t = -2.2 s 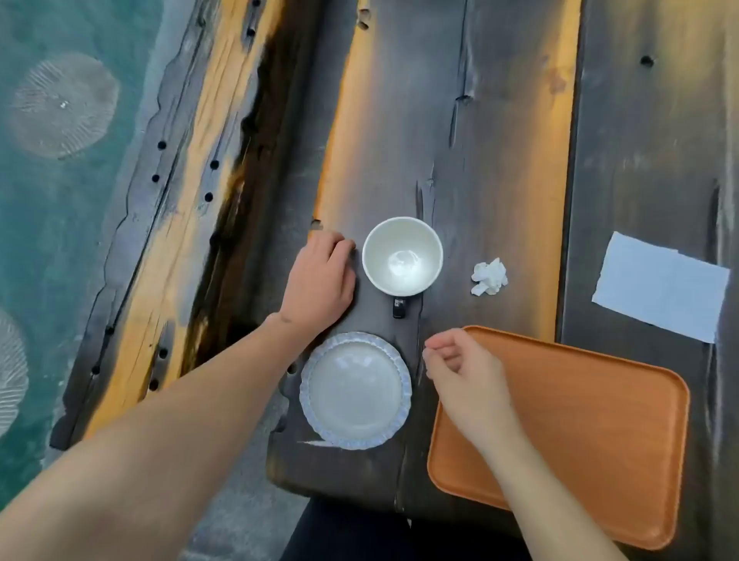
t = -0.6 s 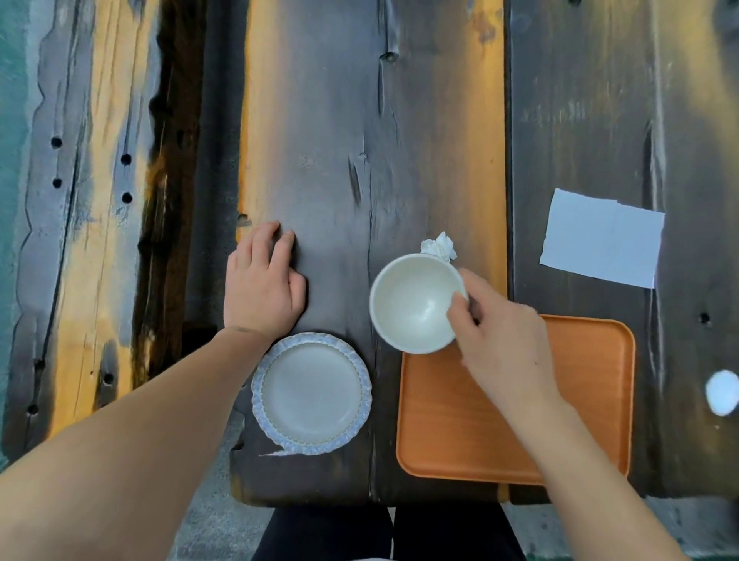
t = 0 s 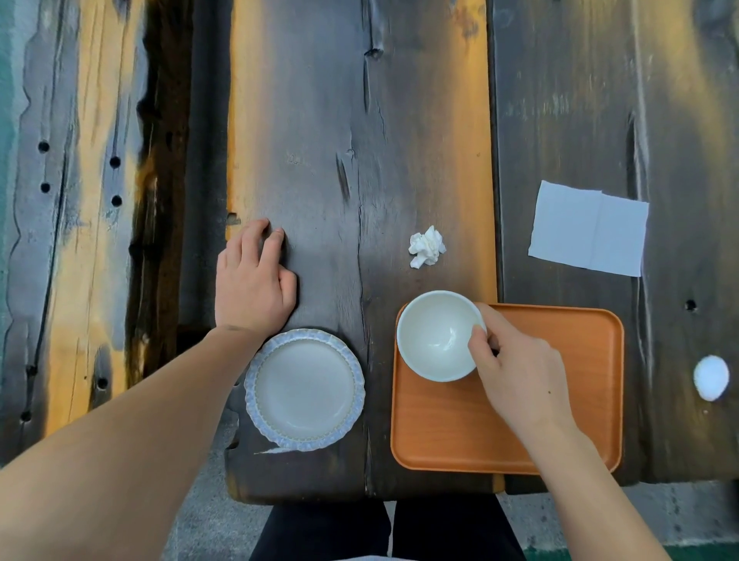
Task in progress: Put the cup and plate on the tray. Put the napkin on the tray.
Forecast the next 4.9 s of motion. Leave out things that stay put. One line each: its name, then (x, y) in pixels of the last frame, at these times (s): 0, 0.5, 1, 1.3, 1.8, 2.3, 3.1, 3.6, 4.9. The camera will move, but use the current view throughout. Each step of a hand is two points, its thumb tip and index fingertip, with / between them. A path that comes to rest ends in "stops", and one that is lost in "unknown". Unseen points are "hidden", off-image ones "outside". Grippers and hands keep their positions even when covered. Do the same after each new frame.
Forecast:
small plate with blue patterned rim: (305, 389) (305, 389) (305, 389) (305, 388) (310, 401) (438, 453) (456, 424) stops
crumpled white tissue ball: (426, 246) (426, 246) (426, 246) (426, 246) (426, 246) (426, 246) (426, 246) (426, 246) (496, 343)
left hand: (281, 267)/(274, 237) (282, 266)/(274, 236) (281, 266)/(274, 238) (282, 266)/(274, 237) (280, 268)/(274, 237) (295, 286)/(287, 258) (326, 343)/(311, 305) stops
right hand: (478, 327)/(465, 306) (469, 325)/(460, 307) (347, 398)/(355, 374) (349, 379)/(360, 363) (354, 395)/(356, 390) (482, 436)/(474, 425) (497, 409)/(493, 403) (524, 313)/(529, 295) (495, 350)/(498, 342)

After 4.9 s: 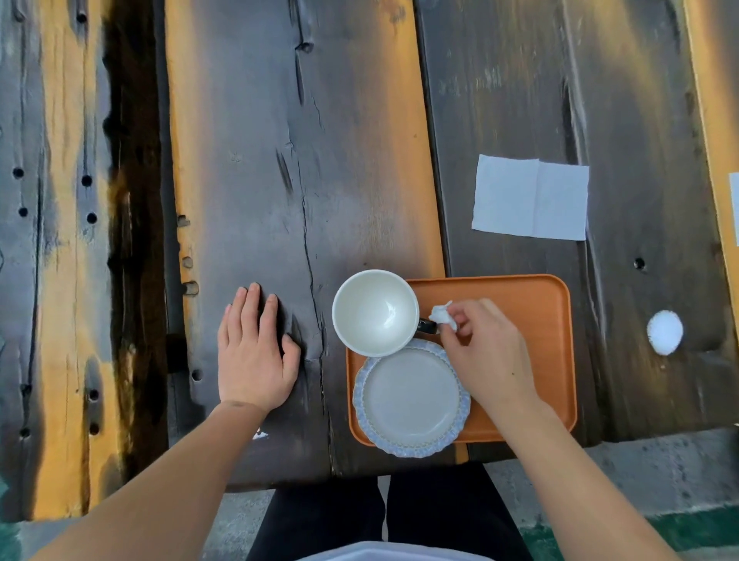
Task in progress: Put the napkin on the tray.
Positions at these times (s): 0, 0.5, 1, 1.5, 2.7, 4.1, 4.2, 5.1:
white paper napkin: (531, 198) (531, 198) (531, 198) (531, 198) (531, 198) (543, 195) (545, 195) (620, 251)
white paper napkin: (734, 208) (734, 208) (734, 208) (734, 208) (734, 208) outside outside outside
left hand: (282, 333)/(265, 298) (283, 333)/(264, 300) (287, 342)/(270, 311) (353, 492)/(350, 491) (573, 430)/(580, 439) (533, 183)/(524, 193) (535, 183)/(527, 195) (573, 262)/(586, 265)
right hand: (442, 324)/(444, 316) (437, 316)/(441, 307) (448, 341)/(464, 314) outside outside outside outside outside

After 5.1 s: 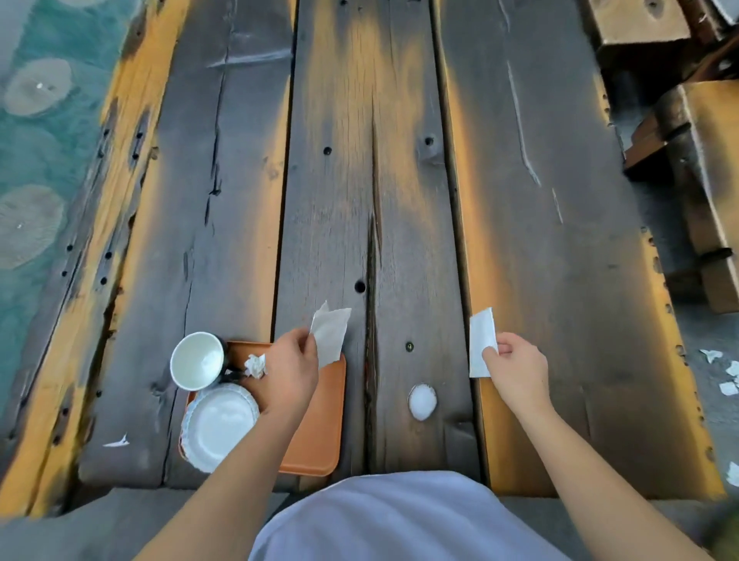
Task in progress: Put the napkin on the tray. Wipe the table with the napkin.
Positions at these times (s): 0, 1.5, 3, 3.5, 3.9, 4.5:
white paper napkin: (329, 333) (311, 410) (302, 413) stops
white paper napkin: (483, 342) (349, 458) (306, 410) (303, 410) stops
left hand: (306, 337)/(317, 340) (276, 398)/(279, 413) (305, 293)/(310, 272) stops
right hand: (491, 350)/(486, 344) (365, 456)/(362, 460) (317, 408)/(325, 415) (326, 396)/(336, 389) (323, 392)/(332, 397) (323, 402)/(329, 406)

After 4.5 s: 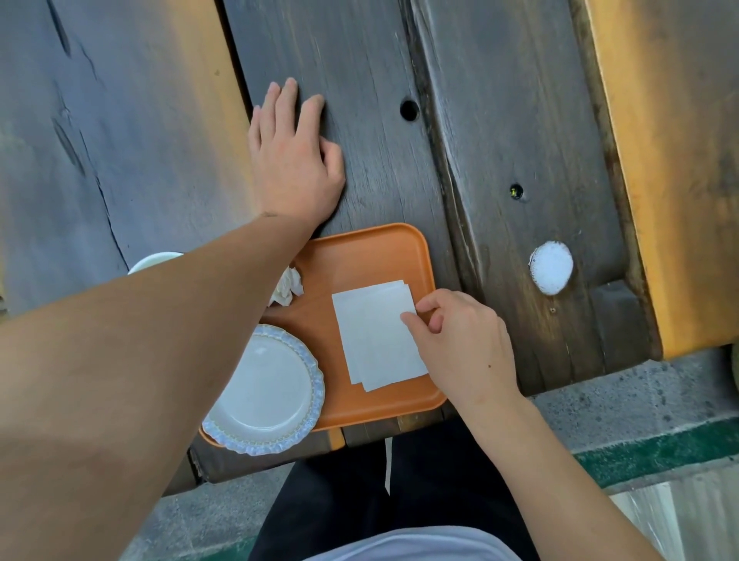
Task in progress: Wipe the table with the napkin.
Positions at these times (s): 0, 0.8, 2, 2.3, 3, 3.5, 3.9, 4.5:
white paper napkin: (380, 337) (479, 324) (580, 194) (534, 284) (572, 207) (579, 209) (572, 205) (588, 161)
left hand: (318, 141)/(311, 105) (325, 138)/(312, 102) (364, 125)/(355, 82) stops
right hand: (405, 311)/(417, 313) (505, 302)/(497, 299) (587, 214)/(583, 210) (562, 308)/(541, 286) (588, 234)/(568, 200) (589, 221)/(578, 206) (597, 235)/(573, 192) (600, 178)/(585, 158)

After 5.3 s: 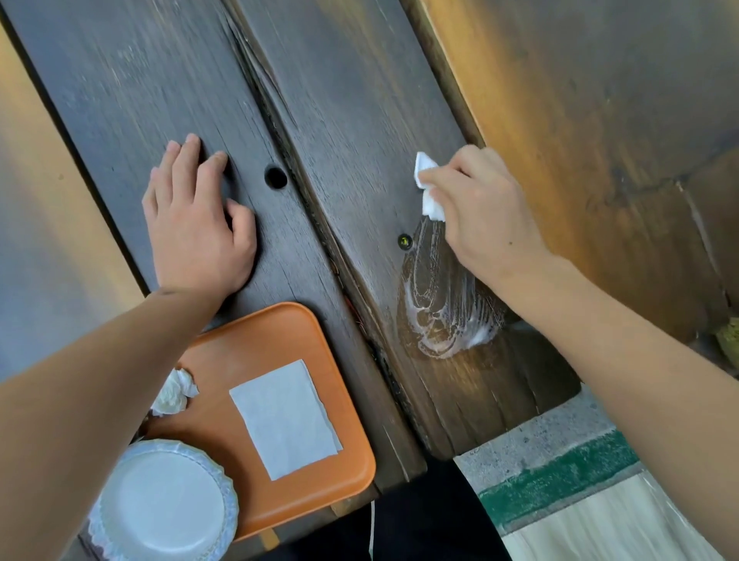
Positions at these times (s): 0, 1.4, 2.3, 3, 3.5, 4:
white paper napkin: (428, 187) (510, 282) (557, 270) (525, 254) (532, 300) (411, 141)
right hand: (453, 194)/(438, 190) (513, 290)/(490, 286) (565, 279)/(565, 258) (531, 260)/(524, 250) (534, 321)/(526, 306) (424, 164)/(413, 151)

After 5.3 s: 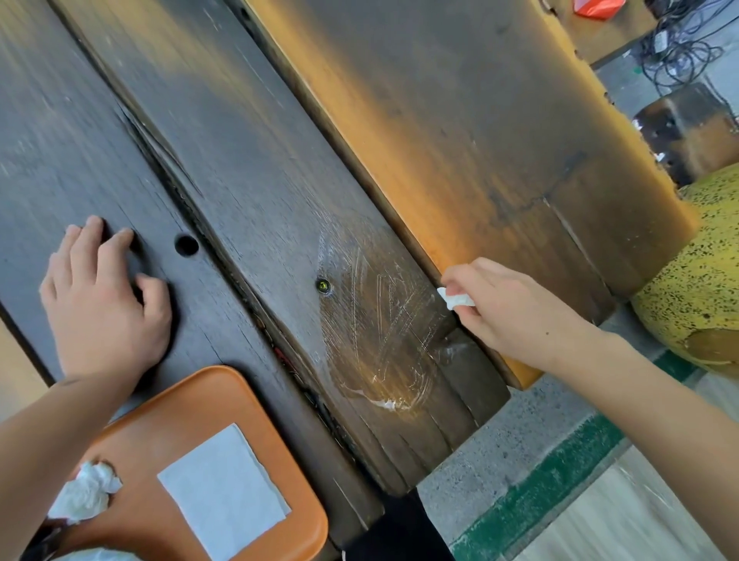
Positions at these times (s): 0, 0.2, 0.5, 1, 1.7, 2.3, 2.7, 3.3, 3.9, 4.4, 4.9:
white paper napkin: (454, 298) (472, 269) (458, 290) (463, 315) (401, 335) (331, 175) (353, 369) (328, 191) (399, 406) (376, 226) (358, 207)
right hand: (459, 309)/(447, 287) (476, 279)/(493, 241) (463, 300)/(451, 274) (458, 316)/(450, 303) (405, 344)/(401, 333) (338, 173)/(328, 161) (376, 366)/(358, 375) (336, 191)/(329, 183) (416, 397)/(389, 405) (386, 233)/(387, 221) (364, 208)/(357, 197)

